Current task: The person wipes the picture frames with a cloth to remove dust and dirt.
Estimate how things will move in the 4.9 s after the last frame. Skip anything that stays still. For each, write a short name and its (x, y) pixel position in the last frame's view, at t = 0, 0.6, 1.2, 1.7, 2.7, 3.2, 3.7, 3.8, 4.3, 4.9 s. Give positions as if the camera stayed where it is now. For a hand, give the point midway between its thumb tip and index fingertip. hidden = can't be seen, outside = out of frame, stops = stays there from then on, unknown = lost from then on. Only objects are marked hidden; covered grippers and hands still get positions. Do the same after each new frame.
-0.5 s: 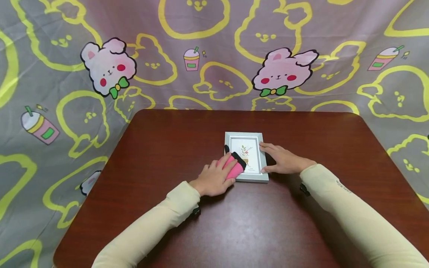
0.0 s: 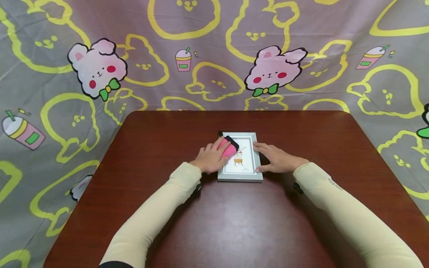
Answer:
pink cloth with black trim: (228, 147) (227, 140) (227, 164) (227, 163) (227, 142) (226, 164) (226, 163) (226, 160) (226, 140) (226, 156)
left hand: (229, 149) (229, 143) (230, 169) (230, 165) (229, 145) (229, 167) (229, 167) (229, 163) (229, 143) (229, 160)

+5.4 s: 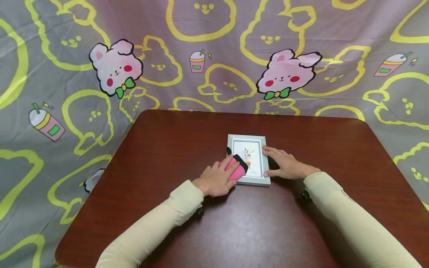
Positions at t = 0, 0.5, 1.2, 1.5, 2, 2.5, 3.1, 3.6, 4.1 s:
pink cloth with black trim: (235, 167) (235, 152) (237, 143) (236, 157) (234, 168) (230, 161) (239, 179) (248, 196) (252, 195)
left hand: (238, 171) (239, 156) (239, 147) (239, 161) (237, 175) (230, 165) (239, 183) (251, 203) (257, 205)

